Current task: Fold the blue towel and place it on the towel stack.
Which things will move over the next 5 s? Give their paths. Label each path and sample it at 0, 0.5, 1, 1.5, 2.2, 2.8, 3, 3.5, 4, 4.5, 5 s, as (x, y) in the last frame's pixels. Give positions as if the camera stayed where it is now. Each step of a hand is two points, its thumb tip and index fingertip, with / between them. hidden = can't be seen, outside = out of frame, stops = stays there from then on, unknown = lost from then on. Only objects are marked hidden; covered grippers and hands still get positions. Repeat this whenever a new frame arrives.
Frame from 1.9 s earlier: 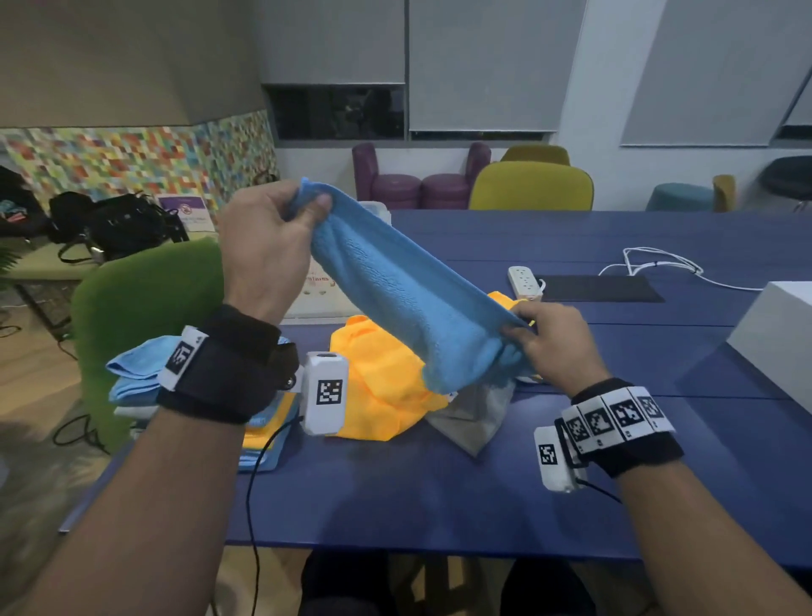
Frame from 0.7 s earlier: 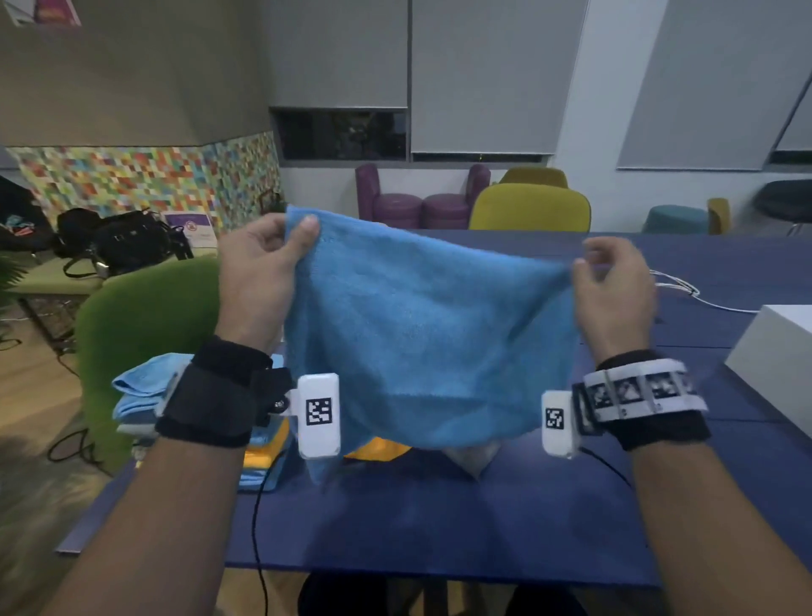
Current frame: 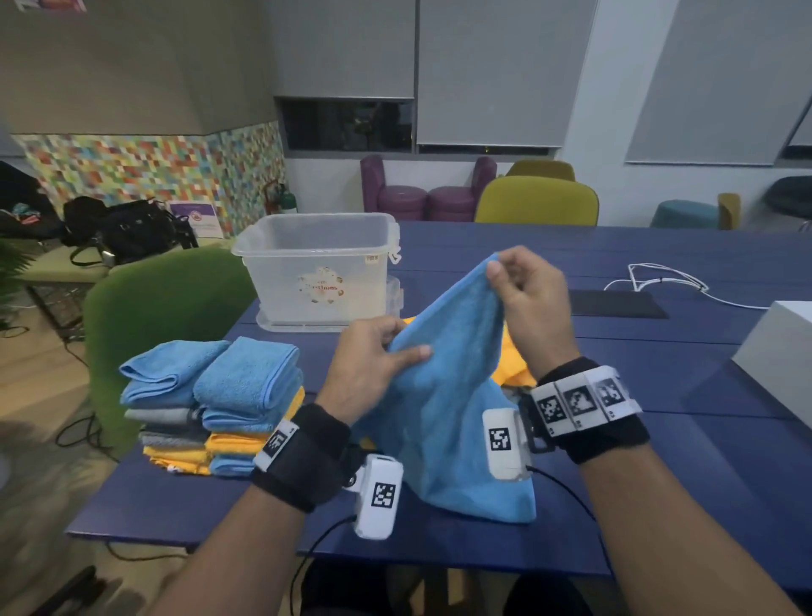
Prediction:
blue towel: (447, 394) (475, 373) (461, 384) (452, 466) (450, 424) (443, 400) (433, 387) (477, 338) (427, 376) (455, 371) (496, 384)
left hand: (432, 350)/(416, 352) (340, 366)/(333, 364) (314, 314)/(323, 304) (392, 307)/(403, 310) (458, 324)/(462, 305) (419, 286)/(415, 284) (400, 269)/(398, 265) (373, 248)/(374, 244) (427, 263)/(427, 252) (425, 361)/(424, 348) (389, 450)/(384, 448)
right hand: (489, 266)/(485, 276) (624, 259)/(624, 263) (611, 276)/(615, 278) (530, 299)/(525, 304) (460, 312)/(463, 309) (468, 365)/(476, 331) (473, 385)/(482, 344) (549, 218)/(542, 205) (447, 280)/(457, 241) (481, 228)/(485, 241) (577, 249)/(578, 264)

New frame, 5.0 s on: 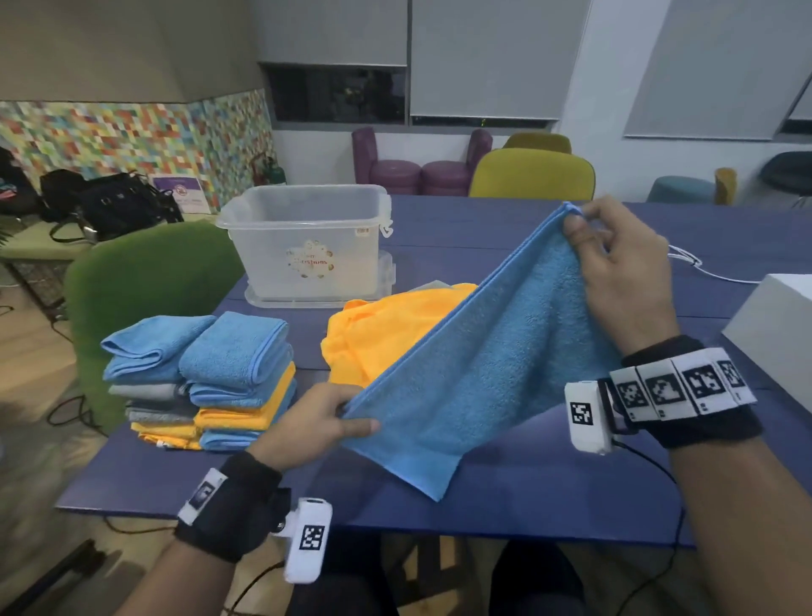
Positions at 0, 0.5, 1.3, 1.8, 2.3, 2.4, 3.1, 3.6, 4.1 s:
blue towel: (488, 356) (456, 432) (449, 455) (450, 468) (452, 456) stops
left hand: (380, 423)/(375, 421) (353, 367)/(349, 379) (347, 472)/(337, 431) (361, 556)/(381, 474) (346, 444)/(341, 456) (346, 430)/(331, 450) (343, 415)/(326, 433) (349, 411)/(319, 423) (412, 459)/(409, 424)
right hand: (574, 215)/(574, 232) (567, 372)/(574, 383) (563, 476)/(560, 448) (537, 560)/(515, 469) (570, 463)/(580, 474) (570, 449)/(587, 473) (563, 427)/(576, 445) (574, 428)/(585, 423) (432, 461)/(431, 420)

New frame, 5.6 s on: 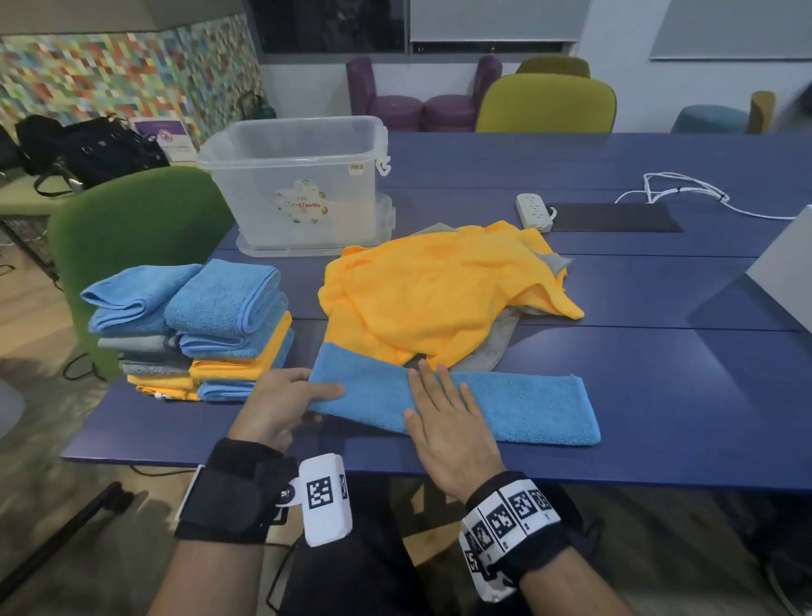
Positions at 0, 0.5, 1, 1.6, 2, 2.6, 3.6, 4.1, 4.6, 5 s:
blue towel: (459, 400) (500, 405) (497, 399) (492, 405) (492, 393) (437, 392) (394, 377) (144, 240) (93, 247) (113, 276)
left hand: (343, 392)/(337, 390) (447, 366)/(430, 375) (467, 400)/(462, 361) (475, 411)/(471, 371) (477, 413)/(475, 378) (435, 400)/(435, 374) (380, 402)/(351, 385) (153, 267)/(87, 229) (99, 267)/(53, 255) (124, 295)/(69, 260)
right hand: (410, 408)/(413, 368) (467, 342)/(439, 363) (473, 390)/(468, 391) (552, 404)/(597, 410) (529, 369)/(537, 375) (434, 357)/(430, 373) (428, 363)/(435, 324) (212, 227)/(194, 209) (153, 236)/(149, 222) (165, 267)/(165, 259)

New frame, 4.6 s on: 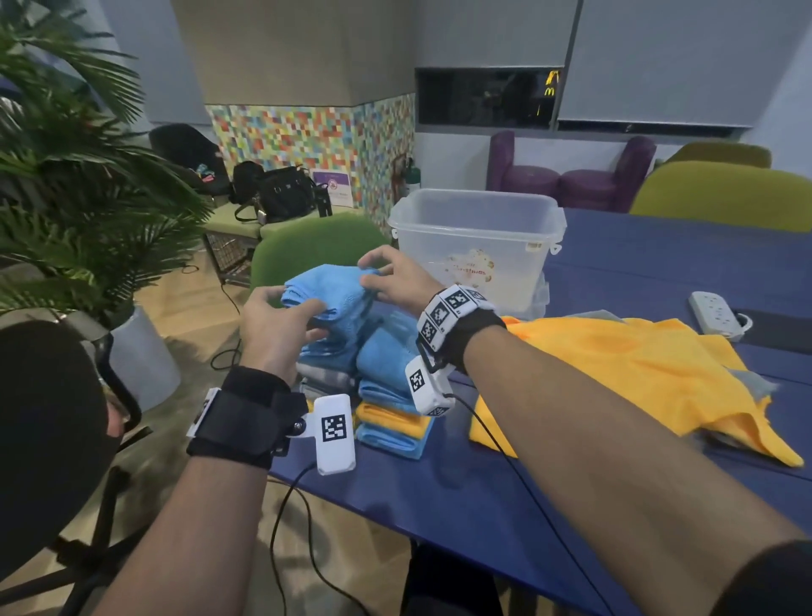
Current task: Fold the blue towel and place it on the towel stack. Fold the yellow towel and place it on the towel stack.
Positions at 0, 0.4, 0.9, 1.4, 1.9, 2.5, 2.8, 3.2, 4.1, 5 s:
blue towel: (330, 292) (328, 315) (341, 323) (343, 315) (348, 314) (354, 317) (350, 326) (352, 324) (364, 331) (364, 331)
yellow towel: (641, 371) (641, 371) (641, 371) (641, 371) (641, 371) (641, 371) (641, 371) (641, 371) (641, 371) (648, 389)
left hand: (325, 307)/(294, 290) (328, 331)/(296, 294) (342, 346)/(343, 336) (333, 319)/(344, 312) (332, 306)/(337, 299) (364, 341)/(357, 309) (345, 370)/(340, 371) (365, 356)/(355, 325) (487, 356)/(461, 313) (612, 346)/(632, 350)
right hand: (360, 285)/(360, 273) (359, 312)/(357, 304) (369, 327)/(366, 315) (361, 299)/(357, 284) (380, 296)/(381, 280) (392, 356)/(403, 324) (383, 369)/(391, 337) (383, 362)/(398, 328) (557, 433)/(571, 400) (630, 405)/(655, 323)

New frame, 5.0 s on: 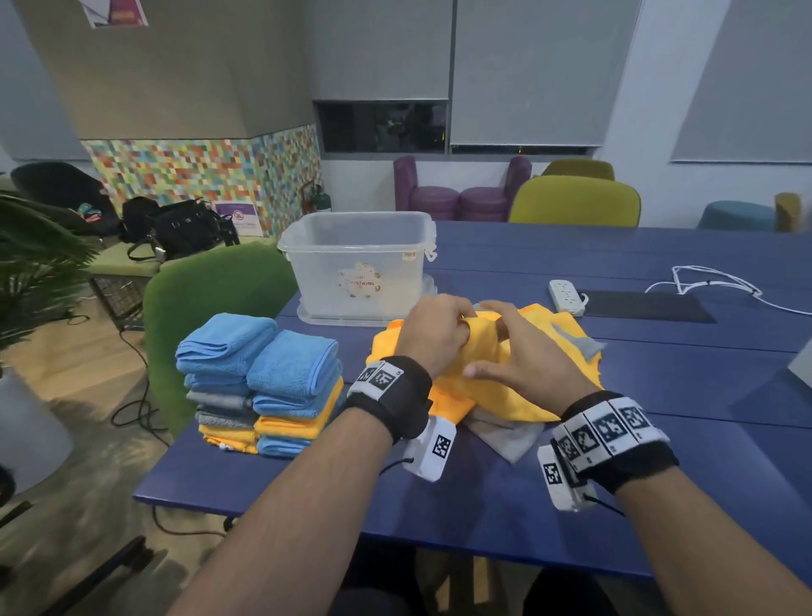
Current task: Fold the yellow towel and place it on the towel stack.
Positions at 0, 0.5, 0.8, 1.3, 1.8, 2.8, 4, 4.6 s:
yellow towel: (488, 358) (490, 342) (501, 336) (501, 322) (480, 362) (486, 379) (494, 391) (490, 371)
left hand: (456, 328)/(472, 329) (488, 273)/(456, 299) (492, 293)/(445, 295) (392, 258)/(372, 273) (376, 244)/(346, 248) (394, 362)/(384, 354) (472, 423)/(475, 407) (541, 405)/(537, 401)
right hand: (459, 368)/(484, 304) (501, 337)/(523, 277) (582, 274)/(567, 277) (655, 235)/(639, 224) (648, 258)/(638, 250) (603, 395)/(597, 374) (597, 448)/(590, 431) (579, 395)/(571, 380)

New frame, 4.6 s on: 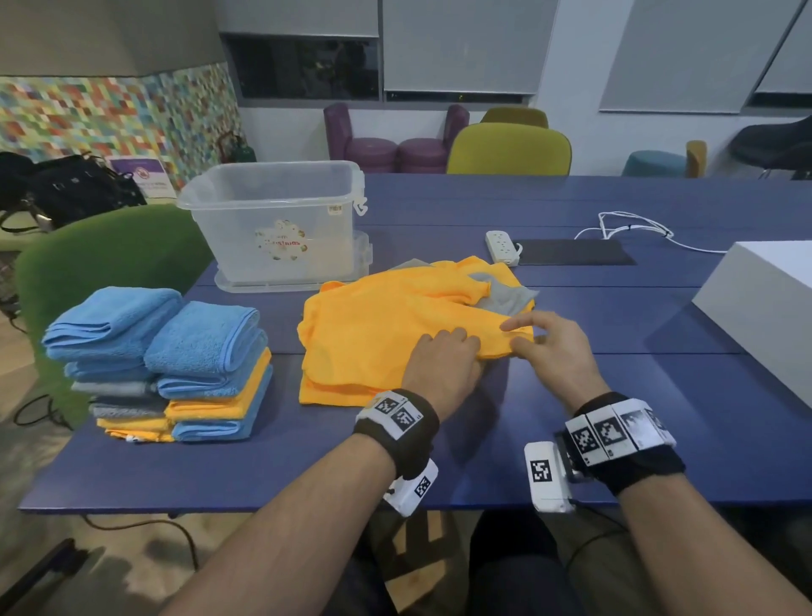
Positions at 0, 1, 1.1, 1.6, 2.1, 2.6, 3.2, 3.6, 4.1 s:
yellow towel: (425, 328) (457, 345) (453, 343) (456, 338) (469, 312) (459, 326) (430, 431) (430, 434) (434, 447)
left hand: (475, 358)/(472, 354) (447, 303)/(453, 299) (447, 301)/(452, 298) (450, 308)/(444, 306) (397, 369)/(382, 365) (319, 335)/(320, 341) (315, 389)/(329, 357) (370, 511)/(373, 431) (313, 463)/(318, 471)
right hand: (511, 344)/(502, 329) (493, 317)/(500, 299) (486, 326)/(497, 309) (502, 299)/(510, 297) (562, 246)/(568, 250) (598, 269)/(600, 268) (536, 380)/(538, 360) (504, 517)/(494, 437) (565, 455)/(574, 467)

